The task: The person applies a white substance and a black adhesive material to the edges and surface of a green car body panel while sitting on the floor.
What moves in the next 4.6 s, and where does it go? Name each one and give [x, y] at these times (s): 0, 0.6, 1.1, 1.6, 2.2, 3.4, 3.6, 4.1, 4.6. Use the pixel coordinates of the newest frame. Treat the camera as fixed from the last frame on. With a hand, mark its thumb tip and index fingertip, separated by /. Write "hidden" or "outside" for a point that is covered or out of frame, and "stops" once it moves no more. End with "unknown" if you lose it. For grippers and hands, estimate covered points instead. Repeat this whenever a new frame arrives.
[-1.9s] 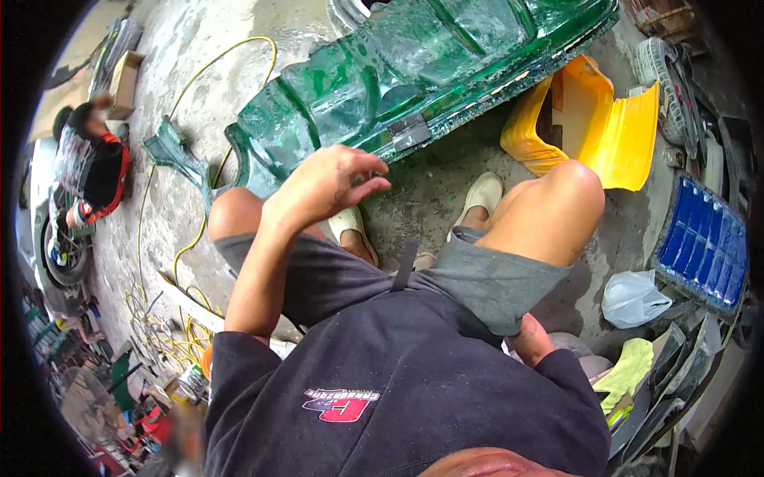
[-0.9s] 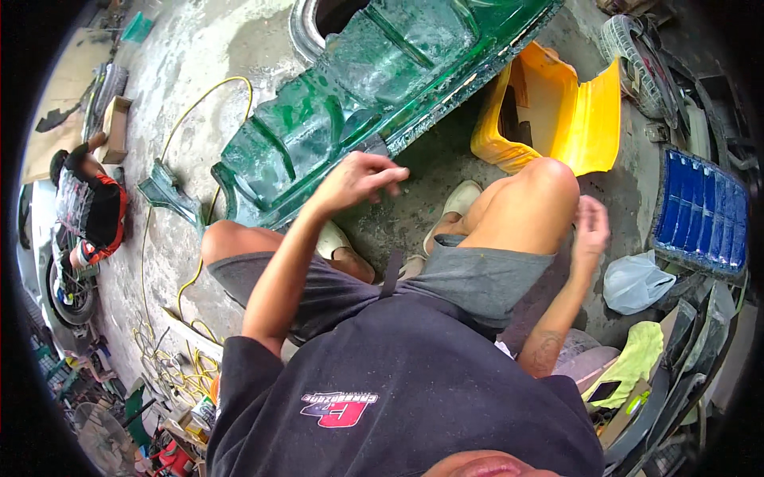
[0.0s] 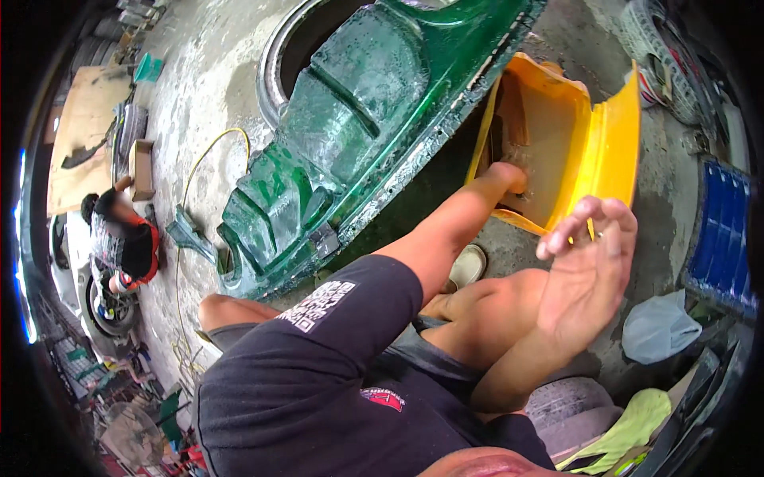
small white block: hidden hidden [413, 137] [398, 164] [371, 194] [282, 203] stops
left hand: [526, 184]/[522, 177] [508, 163]/[509, 156] [415, 146]/[431, 128] [398, 162]/[409, 155] [368, 197]/[378, 182] [433, 184]/[401, 130] [416, 251]/[411, 195] [402, 210]/[435, 212] [438, 172]/[463, 172]
right hand: [618, 245]/[610, 193] [570, 194]/[555, 160] [451, 153]/[451, 135] [472, 155]/[469, 141] [451, 149]/[449, 133] [479, 154]/[480, 139] [573, 180]/[563, 157] [515, 168]/[520, 174] [466, 174]/[464, 188]

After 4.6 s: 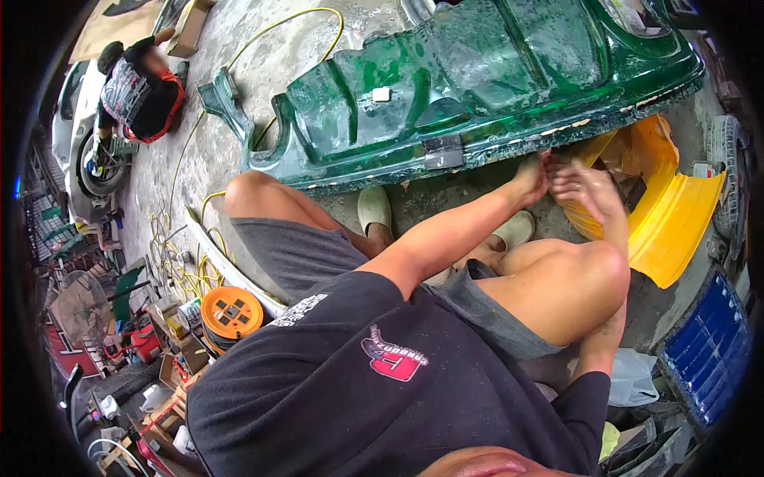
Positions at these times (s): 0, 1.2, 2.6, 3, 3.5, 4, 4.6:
black sanding block: hidden [423, 199] hidden [451, 180] [481, 191] [525, 185] [463, 192]
left hand: [548, 145]/[565, 157] [434, 210]/[434, 192] [488, 174]/[491, 191] [451, 172]/[452, 191] [477, 168]/[488, 181] [521, 151]/[535, 168] [467, 221]/[462, 194]
right hand: [581, 162]/[569, 172] [629, 173]/[645, 168] [534, 213]/[539, 180] [617, 188]/[615, 187] [601, 183]/[595, 188] [537, 175]/[527, 179] [473, 150]/[474, 127]

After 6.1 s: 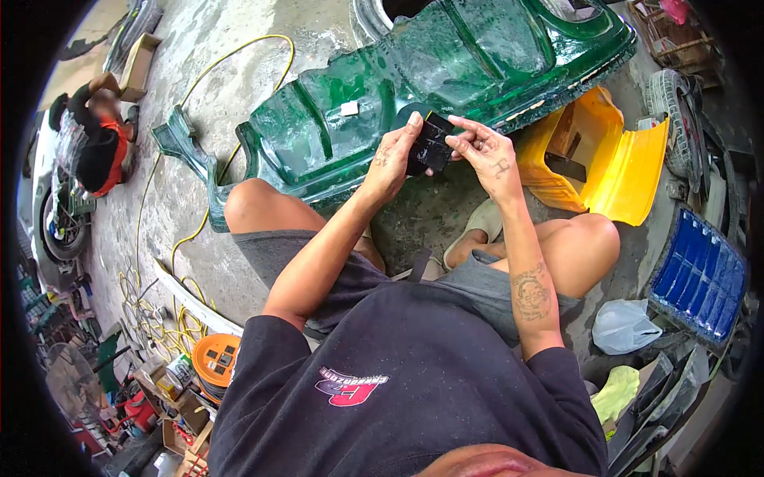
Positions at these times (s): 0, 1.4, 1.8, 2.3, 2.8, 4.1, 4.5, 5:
dark sandpaper sheet: [434, 141] [425, 175] [440, 147] [442, 144] [440, 133] [404, 142] [445, 138] [449, 121]
black sanding block: [423, 148] [422, 180] [429, 150] [430, 148] [427, 134] [407, 145] [452, 147] [458, 133]
left hand: [412, 114]/[439, 137] [406, 144]/[440, 150] [443, 169]/[447, 127] [439, 161]/[440, 122] [426, 133]/[427, 123] [423, 153]/[423, 121] [474, 170]/[486, 131] [482, 158]/[501, 127]
right hand: [451, 141]/[451, 120] [450, 164]/[446, 151] [463, 134]/[440, 134] [471, 134]/[450, 129] [469, 129]/[455, 124] [433, 132]/[421, 126] [459, 135]/[462, 128] [459, 112]/[463, 109]

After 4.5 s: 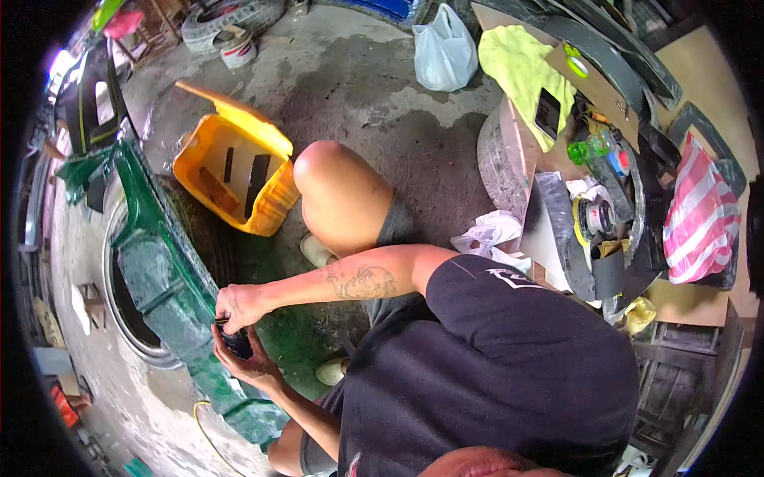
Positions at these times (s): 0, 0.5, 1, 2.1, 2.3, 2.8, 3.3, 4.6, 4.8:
dark sandpaper sheet: [235, 340] [227, 330] [205, 335] [229, 365] [233, 370] [230, 336] hidden hidden hidden
black sanding block: [236, 342] [228, 333] hidden hidden [236, 372] [231, 338] hidden hidden hidden
left hand: [247, 327]/[214, 327] [239, 318]/[209, 313] [211, 330]/[189, 323] [231, 356]/[220, 350] [236, 357]/[218, 361] [239, 330]/[219, 332] [210, 286]/[199, 292] [210, 287]/[200, 295] [221, 300]/[209, 307]
right hand: [229, 333]/[226, 324] [216, 327]/[216, 317] [199, 335]/[197, 324] [226, 353]/[218, 344] [209, 298]/[206, 280] [190, 240]/[195, 237] [193, 243]/[196, 246] [191, 245]/[195, 252] [195, 247]/[199, 253]

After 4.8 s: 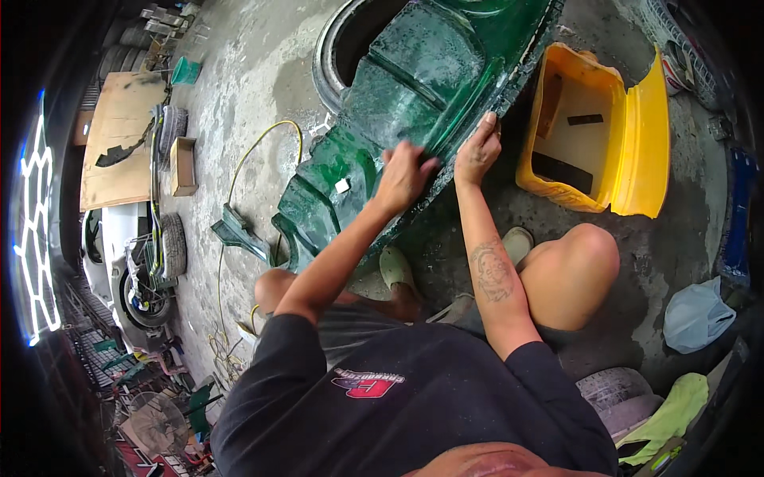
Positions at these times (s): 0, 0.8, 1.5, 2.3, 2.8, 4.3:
left hand: [437, 156]/[423, 144] [478, 92]/[463, 83] [458, 160]/[447, 145] [452, 158]/[434, 146] [432, 161]/[417, 150] [450, 135]/[433, 126]
right hand: [491, 115]/[481, 114] [488, 108]/[474, 106] [506, 121]/[497, 118] [501, 106]/[491, 110] [493, 103]/[478, 106] [482, 119]/[477, 130]

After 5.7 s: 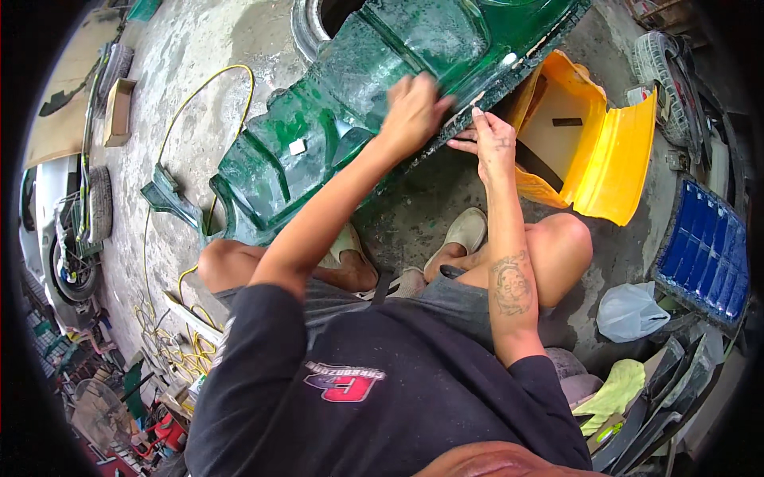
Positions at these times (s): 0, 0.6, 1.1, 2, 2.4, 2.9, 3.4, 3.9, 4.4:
dark sandpaper sheet: hidden hidden [328, 164] [372, 191] [365, 182] [381, 187] [368, 194] [350, 201] [355, 173]
black sanding block: hidden hidden [328, 167] [348, 220] [346, 195] [347, 201] [351, 197] [350, 209] [354, 175]
left hand: [444, 102]/[425, 91] [412, 128]/[395, 113] [337, 160]/[321, 156] [343, 184]/[369, 183] [350, 183]/[348, 158] [336, 178]/[353, 159] [355, 188]/[355, 158] [357, 203]/[342, 179] [364, 173]/[358, 157]
right hand: [472, 105]/[460, 116] [474, 102]/[461, 109] [469, 102]/[480, 93] [379, 178]/[386, 172] [377, 182]/[380, 169] [398, 185]/[395, 167] [379, 190]/[373, 166] [378, 193]/[370, 192] [522, 57]/[511, 52]

